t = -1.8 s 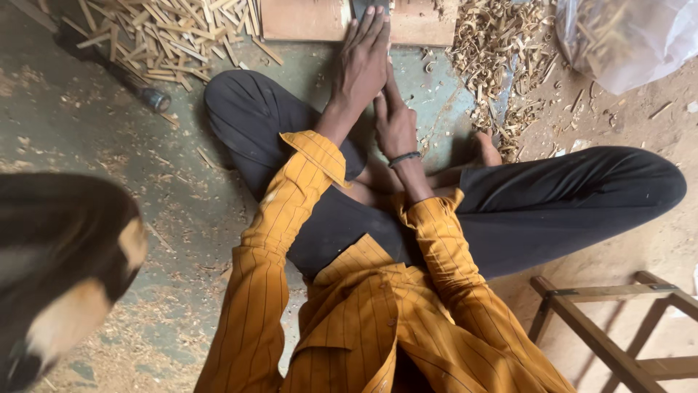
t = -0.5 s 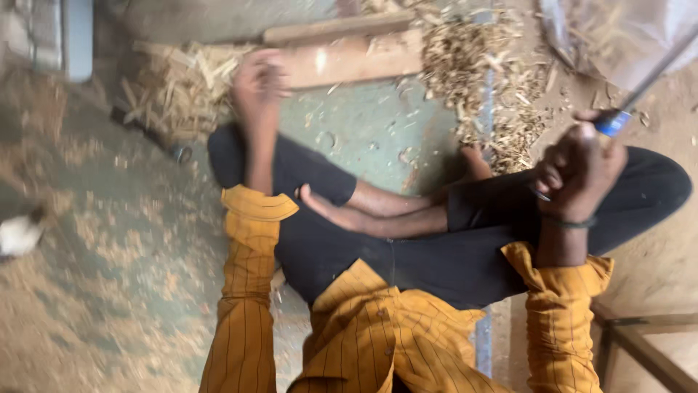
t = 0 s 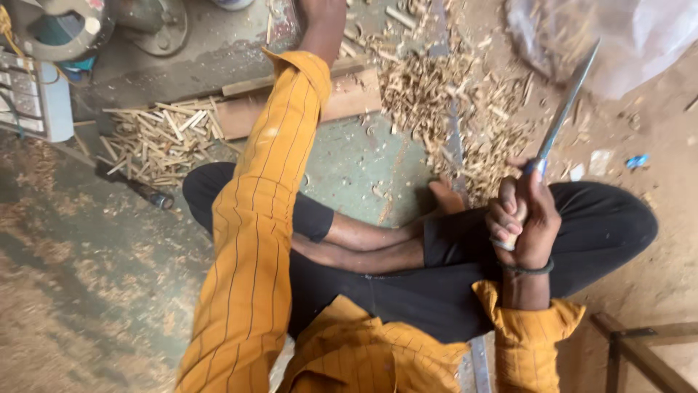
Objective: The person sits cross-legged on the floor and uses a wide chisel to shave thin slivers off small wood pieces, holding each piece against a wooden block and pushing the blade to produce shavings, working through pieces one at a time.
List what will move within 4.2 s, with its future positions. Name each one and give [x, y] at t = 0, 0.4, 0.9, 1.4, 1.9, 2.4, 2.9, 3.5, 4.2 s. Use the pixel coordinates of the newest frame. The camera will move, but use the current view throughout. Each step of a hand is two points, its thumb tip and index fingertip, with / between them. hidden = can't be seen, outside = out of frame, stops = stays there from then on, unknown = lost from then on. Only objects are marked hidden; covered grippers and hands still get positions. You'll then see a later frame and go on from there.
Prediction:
wide chisel with blue collar and wooden handle: [543, 153] [529, 145] [532, 127] [541, 127] [456, 139] [339, 174] [343, 177] [342, 176] [334, 170]
small thin wood piece: hidden hidden hidden [396, 95] [310, 84] [307, 100] stops
right hand: [543, 175]/[516, 160] [526, 166]/[500, 156] [530, 140]/[508, 138] [531, 144]/[513, 139] [430, 181]/[448, 154] [344, 205]/[350, 176] [350, 207]/[354, 180] [349, 208]/[355, 182] [342, 198]/[345, 170]

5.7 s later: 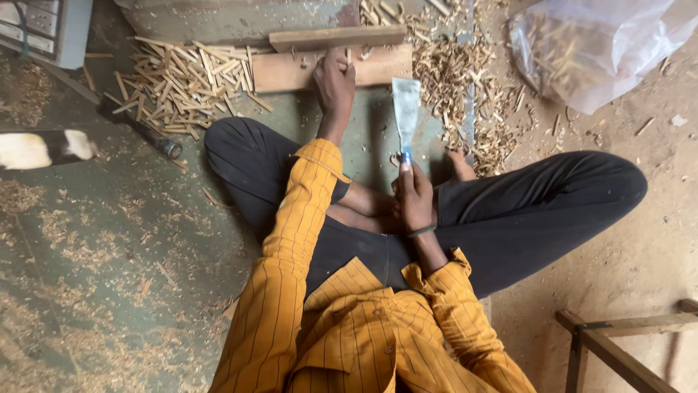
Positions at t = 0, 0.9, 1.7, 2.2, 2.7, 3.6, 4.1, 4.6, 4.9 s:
wide chisel with blue collar and wooden handle: [406, 142] [356, 113] [543, 209] [538, 189] [557, 208] [566, 217] [588, 194] [562, 210] [564, 209]
small thin wood piece: [349, 58] [352, 59] [354, 79] [356, 91] hidden hidden hidden [289, 77] [253, 70]
left hand: [351, 64]/[344, 61] [365, 93]/[359, 70] unknown
right hand: [404, 165]/[394, 164] [360, 137]/[370, 113] [496, 239]/[516, 231] [506, 231]/[525, 212] [520, 230]/[526, 213] [531, 234]/[530, 216] [528, 235]/[529, 217] [530, 226]/[531, 209] [535, 226]/[536, 205]

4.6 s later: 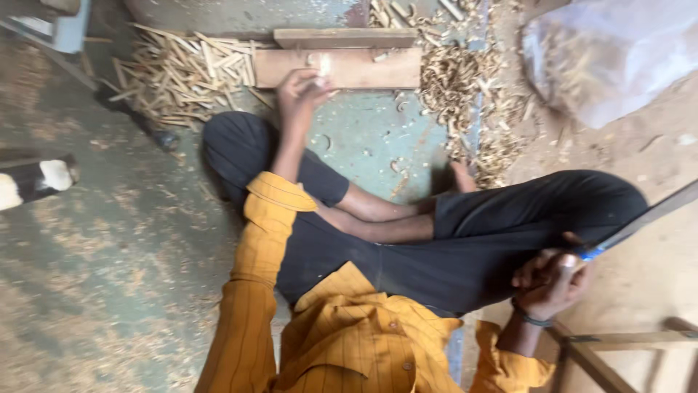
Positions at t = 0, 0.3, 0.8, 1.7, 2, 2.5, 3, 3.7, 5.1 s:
wide chisel with blue collar and wooden handle: [605, 245] [608, 244] [608, 240] [591, 222] [396, 147] [351, 124] [387, 150] [363, 132] [407, 148]
small thin wood piece: [320, 81] [282, 70] [299, 70] [343, 57] [347, 61] [347, 61] [346, 66] [344, 63] [347, 61]
left hand: [319, 79]/[313, 66] [284, 70]/[278, 58] [299, 88]/[293, 75] [344, 76]/[340, 60] [336, 94]/[332, 75] [354, 114]/[353, 90] [350, 77]/[348, 67] [338, 87]/[336, 70] [349, 67]/[342, 58]
right hand: [569, 259]/[569, 239] [575, 259]/[574, 236] [578, 255]/[574, 234] [543, 236]/[555, 218] [393, 178]/[407, 151] [351, 149]/[361, 118] [385, 173]/[397, 147] [363, 157]/[374, 130] [404, 168]/[394, 164]

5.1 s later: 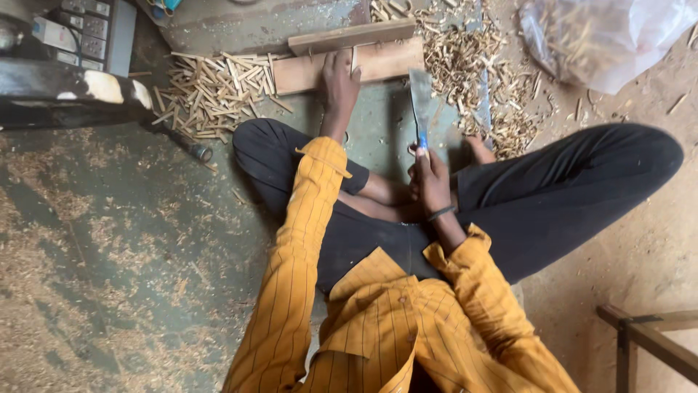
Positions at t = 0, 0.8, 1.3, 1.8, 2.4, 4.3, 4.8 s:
wide chisel with blue collar and wooden handle: [421, 131] [414, 124] [408, 122] [427, 147] [502, 173] [466, 95] [518, 65]
small thin wood piece: [354, 59] [229, 104] [208, 84] hidden hidden hidden hidden
left hand: [357, 64]/[349, 56] [219, 90]/[221, 86] [182, 70]/[188, 70] [307, 108]/[307, 110] [455, 184]/[446, 176] outside [359, 70]/[352, 63]
right hand: [420, 150]/[409, 149] [406, 150]/[404, 148] [401, 149]/[403, 147] [403, 156]/[406, 160] [464, 171]/[466, 179] [456, 111]/[454, 117] [502, 93]/[485, 82]

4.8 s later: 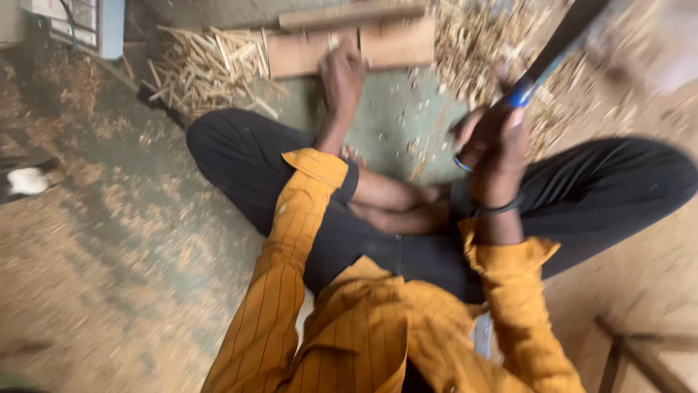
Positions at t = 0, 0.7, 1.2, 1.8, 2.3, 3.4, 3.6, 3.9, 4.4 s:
wide chisel with blue collar and wooden handle: [532, 81] [427, 96] [424, 118] [390, 122] [385, 117] [425, 123] [415, 123] [400, 127] [412, 123]
small thin wood piece: [359, 42] [370, 37] [374, 35] [373, 40] [373, 40] [369, 39] [372, 49] [375, 44] [382, 62]
left hand: [362, 52]/[354, 44] [371, 52]/[372, 40] [377, 54]/[374, 48] [376, 92]/[378, 72] [390, 101]/[387, 80] [373, 48]/[366, 39] [373, 58]/[365, 52] [373, 63]/[363, 55] [387, 75]/[369, 70]
right hand: [507, 115]/[491, 94] [418, 140]/[441, 105] [417, 155]/[436, 126] [394, 156]/[399, 127] [384, 152]/[388, 124] [421, 156]/[424, 137] [410, 157]/[421, 136] [399, 158]/[412, 135] [413, 155]/[423, 131]

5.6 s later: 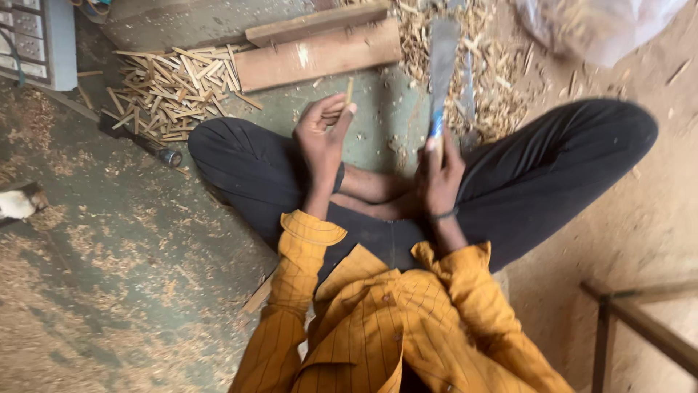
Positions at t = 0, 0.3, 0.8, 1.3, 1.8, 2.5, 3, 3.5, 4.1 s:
wide chisel with blue collar and wooden handle: [438, 107] [375, 139] [432, 106] [415, 110] [406, 110] [340, 105] [340, 98] [358, 105] [385, 123]
small thin wood piece: [349, 93] [330, 60] [360, 97] [314, 58] [322, 44] [323, 39] hidden hidden [327, 42]
left hand: [354, 109]/[345, 93] [336, 84]/[325, 65] [361, 116]/[355, 103] [317, 71]/[309, 63] [328, 49]/[322, 49] [346, 91]/[334, 67] [347, 81]/[334, 58] [311, 71]/[307, 51] [333, 45]/[326, 46]
right hand: [429, 143]/[434, 123] [389, 171]/[388, 145] [430, 142]/[427, 123] [415, 144]/[419, 120] [407, 143]/[410, 122] [346, 132]/[349, 103] [345, 124]/[348, 95] [371, 141]/[374, 112] [388, 146]/[396, 119]

